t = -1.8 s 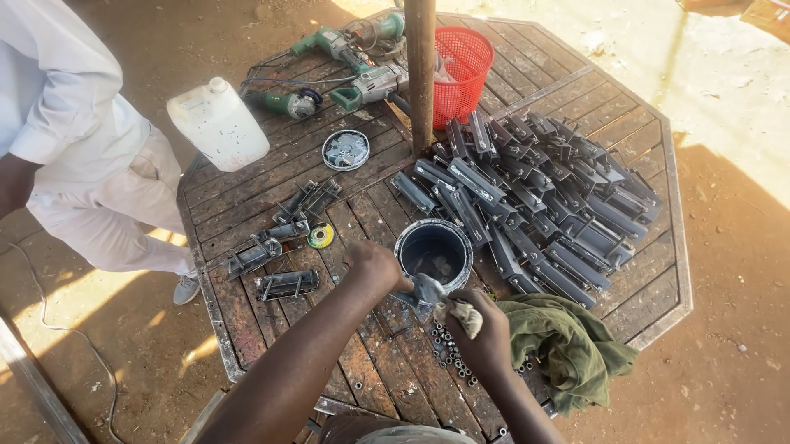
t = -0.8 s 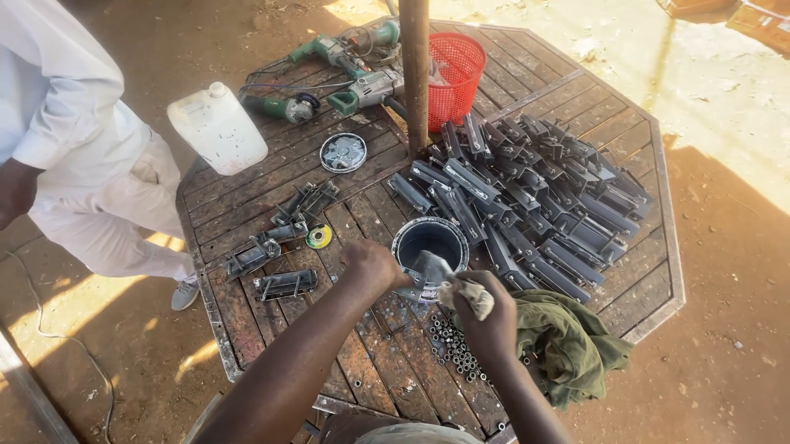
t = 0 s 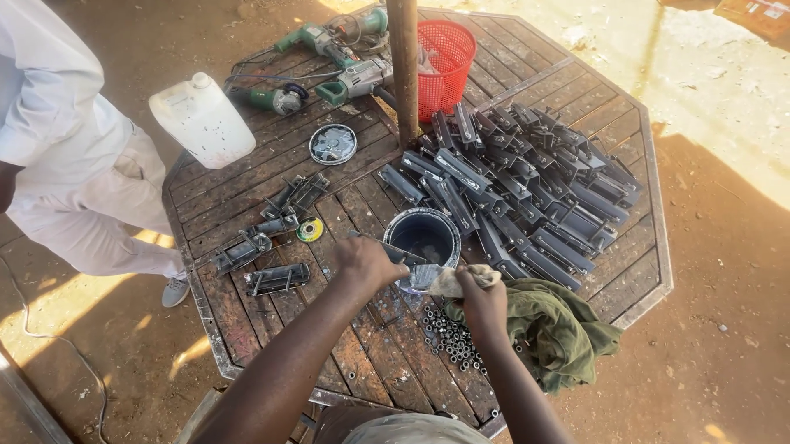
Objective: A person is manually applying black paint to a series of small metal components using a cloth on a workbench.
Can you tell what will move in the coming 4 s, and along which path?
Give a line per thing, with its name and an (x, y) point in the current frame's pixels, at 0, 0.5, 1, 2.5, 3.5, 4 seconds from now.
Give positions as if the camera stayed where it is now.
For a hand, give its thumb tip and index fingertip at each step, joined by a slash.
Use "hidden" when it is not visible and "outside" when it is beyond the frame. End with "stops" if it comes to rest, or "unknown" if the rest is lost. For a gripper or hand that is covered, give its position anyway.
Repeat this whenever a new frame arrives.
paintbrush with cloth-wrapped handle: (452, 280) (453, 284) (477, 288) (443, 247) (478, 283) (448, 237)
metal angle bracket with holes: (393, 253) (394, 258) (386, 289) (392, 293) (367, 282) (341, 317)
left hand: (406, 264)/(365, 259) (406, 263)/(365, 260) (367, 266)/(363, 309) (375, 284)/(390, 329) (348, 275)/(361, 311) (316, 313)/(336, 341)
right hand: (457, 274)/(461, 280) (459, 281)/(463, 286) (486, 278)/(489, 283) (460, 240)/(463, 243) (483, 277)/(487, 277) (463, 266)/(444, 239)

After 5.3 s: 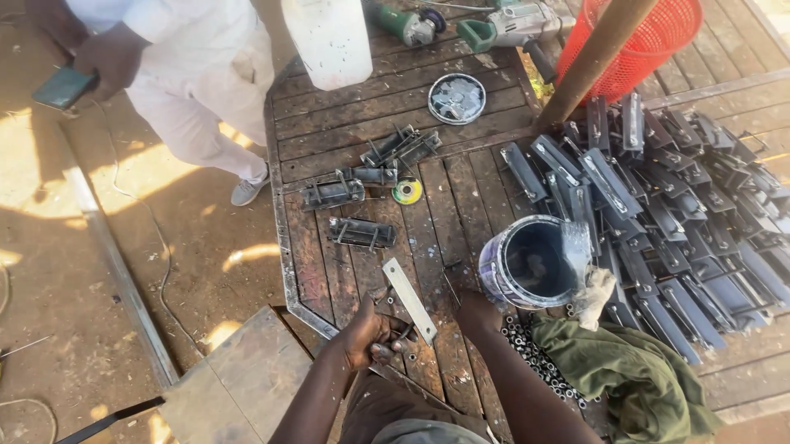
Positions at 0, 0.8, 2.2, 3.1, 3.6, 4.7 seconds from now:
metal angle bracket with holes: (409, 300) (445, 282) (491, 307) (546, 148) (529, 147) (529, 160)
metal angle bracket with holes: (362, 232) (362, 232) (362, 232) (362, 232) (366, 229) (444, 273)
thin metal U-bolt: (453, 286) (473, 329) (501, 308) (553, 136) hidden hidden
left hand: (377, 290)/(414, 339) (425, 274)/(447, 327) (478, 287)/(487, 342) (458, 225)/(468, 247) (382, 237)/(374, 224) (444, 268)/(435, 269)
right hand: (464, 306)/(465, 298) (502, 327)/(497, 321) (500, 349)/(513, 308) (559, 152)/(573, 147) (523, 150)/(539, 129) (446, 272)/(445, 272)

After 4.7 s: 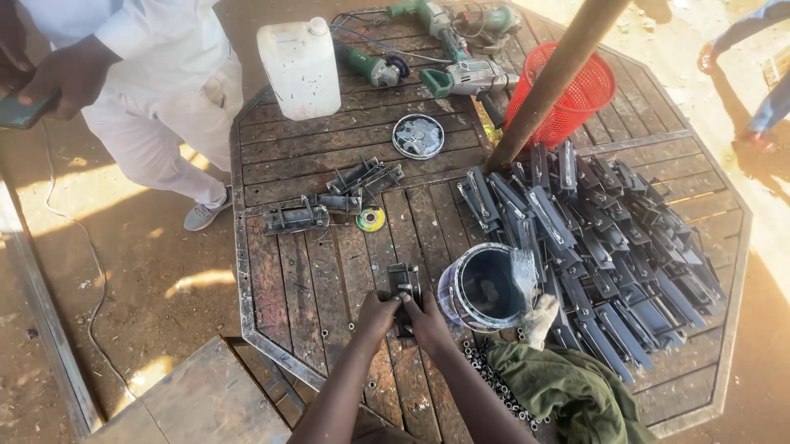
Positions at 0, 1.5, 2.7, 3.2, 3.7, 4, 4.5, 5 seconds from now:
metal angle bracket with holes: (404, 300) (378, 338) (378, 356) (407, 318) (404, 314) (403, 300) (359, 316) (359, 315)
thin metal U-bolt: (412, 286) (406, 312) hidden hidden (423, 357) stops
left hand: (404, 295)/(394, 297) (378, 324)/(377, 325) (376, 329)/(380, 332) (370, 323)/(372, 336) (377, 320)/(380, 339) (379, 306)/(384, 329) (351, 316)/(347, 323) (355, 317)/(346, 323)
right hand: (406, 297)/(405, 298) (391, 344)/(401, 342) (403, 326)/(402, 333) (441, 312)/(439, 313) (512, 310)/(540, 314) (531, 309)/(545, 312) (568, 293)/(556, 284) (523, 295)/(530, 293)

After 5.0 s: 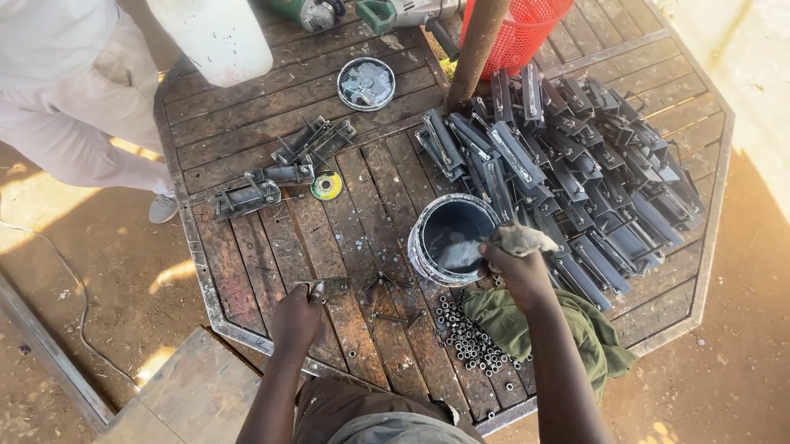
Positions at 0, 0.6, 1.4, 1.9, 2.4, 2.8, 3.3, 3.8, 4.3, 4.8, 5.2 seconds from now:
paintbrush with cloth-wrapped handle: (496, 247) (491, 228) (466, 217) (468, 216) (503, 228) (527, 234) (494, 221) (550, 225) (502, 227) (533, 229) (531, 226)
metal angle bracket with holes: (323, 289) (363, 237) (384, 218) (381, 226) (382, 233) (398, 235) (417, 244) (430, 241) (428, 245) (435, 242) (434, 243)
left hand: (318, 292)/(312, 299) (334, 252)/(341, 260) (359, 235)/(369, 250) (358, 242)/(364, 250) (345, 250)/(352, 246) (363, 251)/(364, 244) (406, 249)/(414, 249) (388, 249)/(395, 250) (400, 251)/(409, 253) (396, 250)/(405, 251) (394, 249)/(402, 251)
right hand: (480, 247)/(488, 244) (479, 214)/(494, 233) (459, 214)/(472, 226) (461, 216)/(472, 210) (501, 228)/(507, 235) (541, 229)/(537, 235) (510, 211)/(508, 211) (560, 216)/(559, 219) (514, 223)/(512, 221) (547, 223)/(547, 226) (539, 221)/(543, 224)

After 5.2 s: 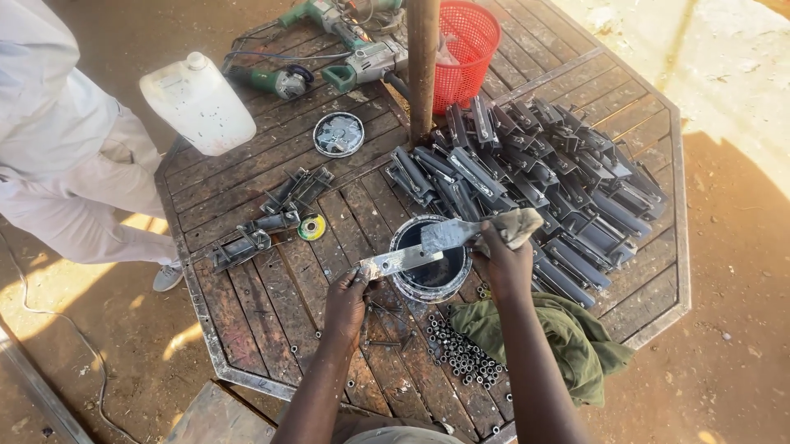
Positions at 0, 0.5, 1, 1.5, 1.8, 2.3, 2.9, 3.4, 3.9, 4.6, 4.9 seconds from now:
paintbrush with cloth-wrapped handle: (479, 231) (425, 239) (415, 238) (421, 238) (433, 231) (427, 259) (493, 237) (440, 233) (485, 223) (470, 214) (457, 226)
metal angle bracket with holes: (401, 260) (355, 253) (348, 248) (348, 247) (354, 249) (370, 247) (373, 249) (386, 258) (398, 254) (408, 256) (410, 255)
left hand: (365, 270)/(374, 272) (327, 272)/(334, 270) (321, 267)/(331, 268) (321, 265)/(332, 266) (324, 266)/(335, 267) (340, 264)/(349, 266) (343, 266)/(354, 268) (370, 263)/(379, 261) (364, 265)/(374, 266) (369, 265)/(377, 259) (374, 269)/(381, 261)
right hand: (483, 224)/(489, 227) (417, 241)/(426, 229) (415, 242)/(421, 240) (418, 244)/(423, 237) (425, 235)/(434, 230) (423, 264)/(430, 253) (491, 237)/(502, 240) (458, 225)/(463, 225) (502, 219)/(504, 219) (488, 204)/(492, 204) (470, 220)/(474, 220)

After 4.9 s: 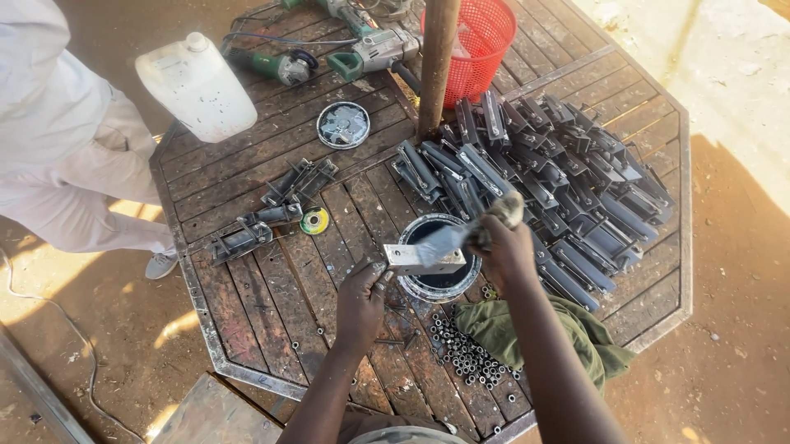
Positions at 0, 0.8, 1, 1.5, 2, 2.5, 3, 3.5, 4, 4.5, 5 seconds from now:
paintbrush with cloth-wrapped handle: (470, 228) (465, 224) (466, 222) (463, 226) (463, 238) (504, 235) (512, 230) (492, 234) (473, 219) (519, 224) (486, 232)
metal angle bracket with holes: (422, 258) (432, 263) (431, 261) (428, 255) (427, 266) (414, 269) (416, 265) (433, 271) (441, 260) (414, 259) (409, 255)
left hand: (385, 271)/(392, 263) (383, 280)/(396, 265) (384, 278)/(396, 265) (389, 265)/(397, 264) (386, 278)/(399, 274) (374, 282)/(379, 276) (377, 279)/(386, 272) (389, 295)/(403, 275) (397, 269)/(408, 260) (373, 269)/(383, 264) (382, 261)/(396, 258)
right hand: (484, 223)/(487, 223) (484, 216)/(485, 219) (481, 214)/(484, 215) (481, 216)/(484, 217) (462, 234)/(477, 217) (515, 227)/(519, 224) (526, 225)/(528, 223) (504, 225)/(505, 226) (496, 211)/(496, 213) (532, 219)/(535, 217) (501, 227)/(502, 221)

